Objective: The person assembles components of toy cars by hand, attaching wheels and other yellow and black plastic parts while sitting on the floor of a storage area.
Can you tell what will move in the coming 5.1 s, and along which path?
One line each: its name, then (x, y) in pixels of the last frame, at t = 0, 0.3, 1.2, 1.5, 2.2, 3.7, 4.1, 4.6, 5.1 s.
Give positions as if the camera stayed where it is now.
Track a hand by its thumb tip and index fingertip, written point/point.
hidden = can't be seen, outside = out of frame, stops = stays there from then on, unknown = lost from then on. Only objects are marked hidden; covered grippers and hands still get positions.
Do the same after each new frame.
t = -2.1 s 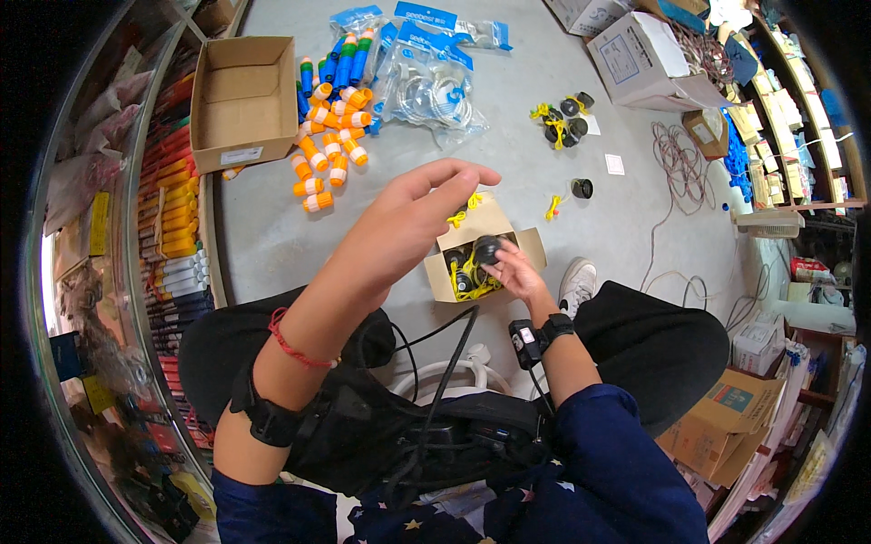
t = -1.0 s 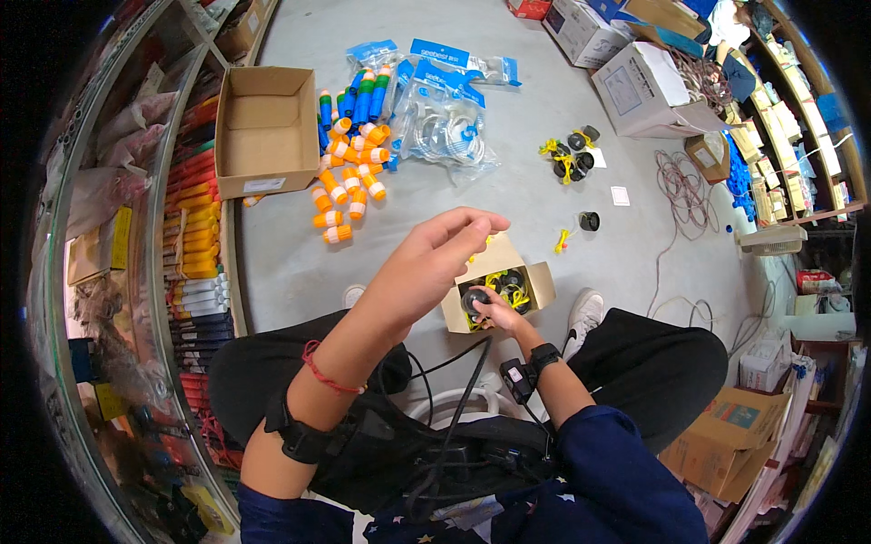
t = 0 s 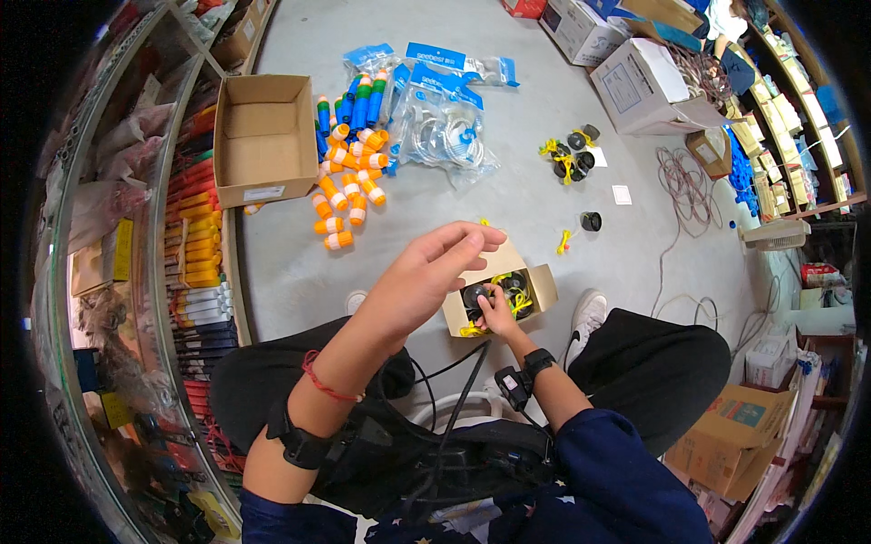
black round part with yellow cord: hidden hidden (472, 245) (512, 227) (616, 271) (615, 262) (590, 210) (603, 235) (603, 253)
left hand: (482, 231)/(500, 242) (484, 234)/(503, 244) (426, 181)/(444, 182) (466, 152)/(483, 155) (593, 285)/(598, 239) (601, 262)/(611, 226) (590, 200)/(583, 170) (605, 231)/(596, 196) (614, 249)/(610, 218)
right hand: (477, 296)/(484, 286) (476, 299)/(487, 293) (481, 247)/(484, 244) (523, 214)/(525, 221) (707, 192)/(689, 191) (685, 237)/(680, 226) (640, 253)/(635, 235) (656, 232)/(643, 214) (632, 245)/(615, 241)

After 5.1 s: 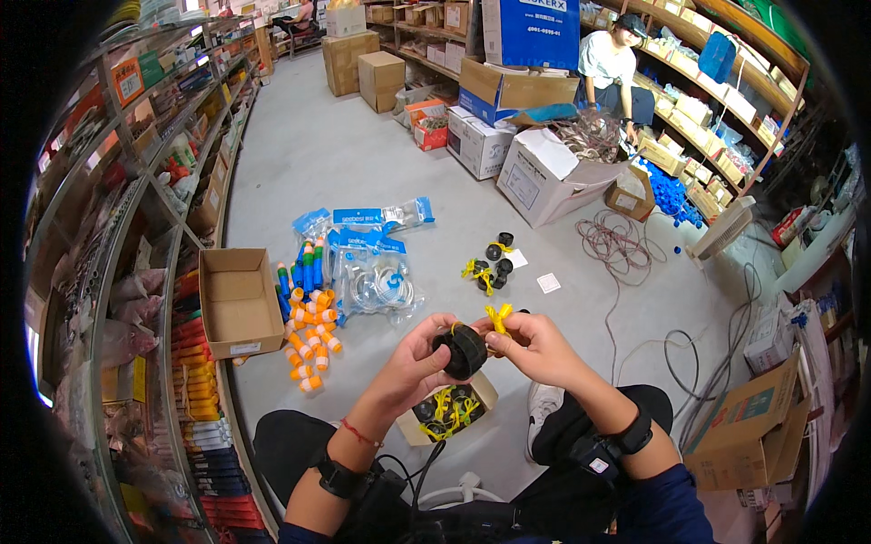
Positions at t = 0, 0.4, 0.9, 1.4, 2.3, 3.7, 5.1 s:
black round part with yellow cord: (461, 351) (454, 354) (461, 362) (490, 351) (492, 352) (412, 445) (423, 428)
left hand: (453, 347)/(458, 323) (456, 355)/(461, 316) (469, 370)/(475, 324) (470, 371)/(479, 328) (445, 364)/(453, 324) (363, 364)/(363, 337) (366, 374)/(366, 349)
right hand: (489, 335)/(482, 336) (488, 345)/(490, 349) (499, 362)/(508, 359) (501, 356)/(514, 357) (480, 324)/(450, 341) (441, 439)/(442, 427) (447, 430)/(450, 415)

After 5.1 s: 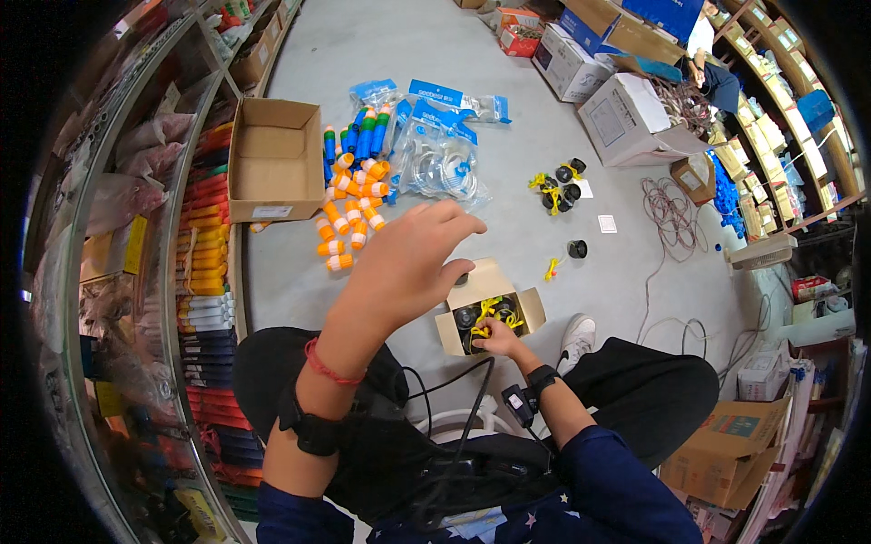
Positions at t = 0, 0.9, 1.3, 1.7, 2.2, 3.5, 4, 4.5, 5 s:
black round part with yellow cord: (460, 277) (460, 277) (460, 277) (500, 271) (702, 289) (655, 292) (656, 282) (649, 305) (615, 321)
left hand: (466, 264)/(476, 233) (458, 264)/(471, 229) (458, 266)/(467, 233) (470, 258)/(476, 224) (569, 289)/(575, 251) (553, 289)/(582, 274) (557, 278)/(581, 256) (559, 294)/(591, 262) (559, 295)/(597, 262)
right hand: (473, 344)/(478, 329) (487, 342)/(484, 327) (473, 315)/(476, 299) (502, 247)/(503, 258) (679, 243)/(668, 266) (593, 259)/(593, 248) (604, 251)/(590, 242) (600, 251)/(564, 259) (592, 273)/(559, 260)

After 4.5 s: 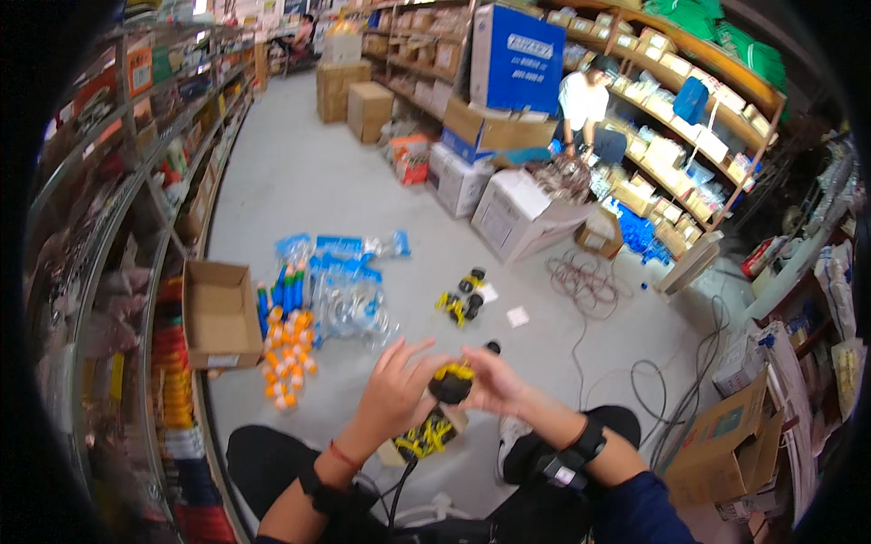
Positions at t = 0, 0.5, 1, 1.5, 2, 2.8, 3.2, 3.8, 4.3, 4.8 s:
black round part with yellow cord: (450, 382) (373, 404) (427, 414) (417, 421) (423, 416) (420, 422) (416, 417) hidden hidden hidden
left hand: (436, 392)/(448, 360) (431, 392)/(447, 360) (394, 395)/(399, 369) (382, 399)/(382, 378) (383, 401)/(384, 381) (380, 404)/(380, 385) (377, 404)/(379, 383) (384, 410)/(393, 362) (388, 412)/(394, 380) (422, 393)/(430, 354)
right hand: (467, 348)/(441, 363) (463, 368)/(437, 365) (445, 402)/(441, 403) (437, 412)/(429, 413) (431, 419)/(434, 413) (431, 435)/(434, 418) (425, 427)/(434, 413) (476, 392)/(483, 382) (468, 393)/(470, 389) (502, 307)/(501, 306)

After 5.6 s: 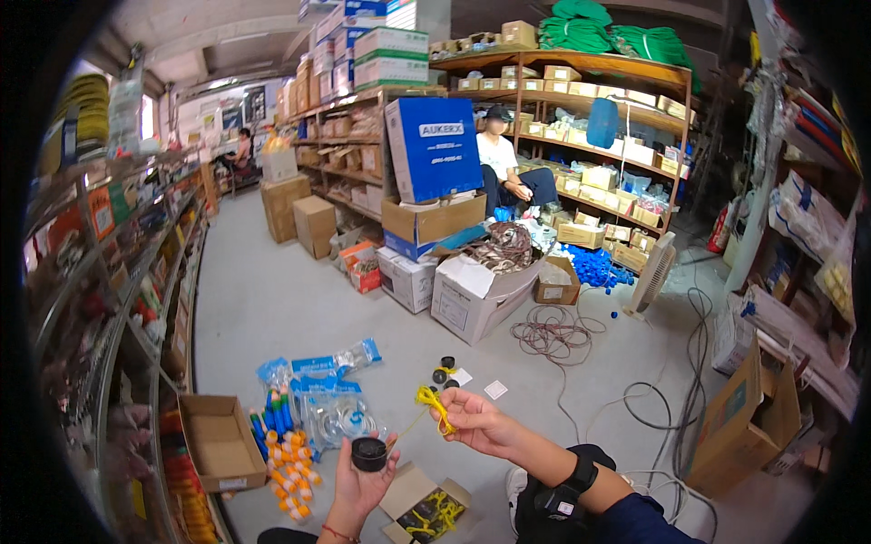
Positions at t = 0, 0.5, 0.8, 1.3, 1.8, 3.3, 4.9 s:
black round part with red-tipped yellow cord: (369, 453) (444, 453) (435, 443) (431, 469) (408, 457) (404, 465) (395, 461)
left hand: (340, 438)/(372, 433) (405, 462)/(412, 450) (438, 477)/(419, 439) (433, 482)/(425, 460) (422, 471)/(402, 438) (396, 460)/(411, 439) (385, 457)/(399, 436)
right hand: (451, 417)/(447, 405) (452, 418)/(445, 405) (435, 438)/(430, 429) (449, 434)/(444, 426) (451, 439)/(439, 430) (438, 464)/(432, 453) (430, 443)/(425, 437)

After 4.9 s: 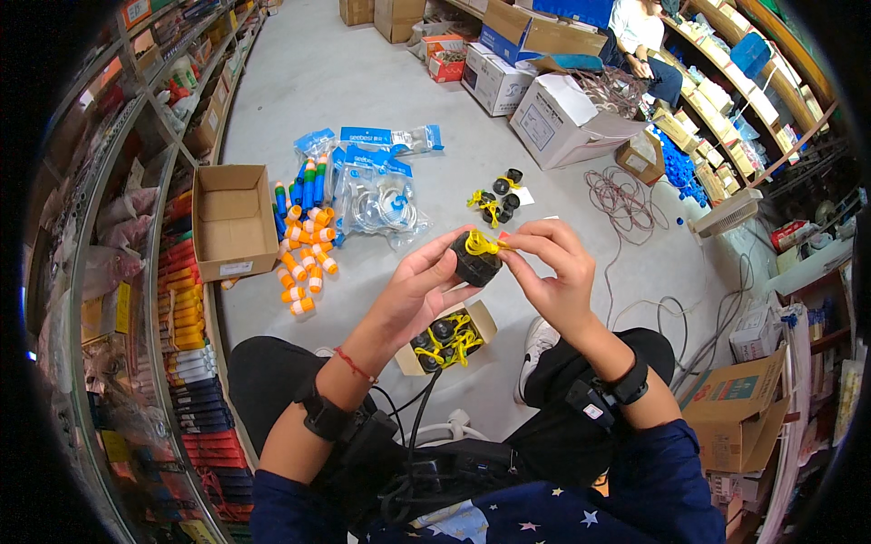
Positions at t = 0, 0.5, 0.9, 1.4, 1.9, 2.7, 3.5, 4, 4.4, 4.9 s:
black round part with red-tipped yellow cord: (475, 258) (474, 268) (473, 278) (489, 314) (437, 327) (433, 352) (438, 347) (440, 346) (445, 343) (469, 302)
right hand: (513, 251)/(514, 240) (515, 249)/(506, 236) (518, 255)/(506, 244) (511, 313)/(496, 245) (488, 326)/(473, 280) (469, 366)/(465, 346) (468, 364)/(461, 339) (457, 353)/(466, 342) (460, 350)/(466, 335) (488, 262)/(491, 252)

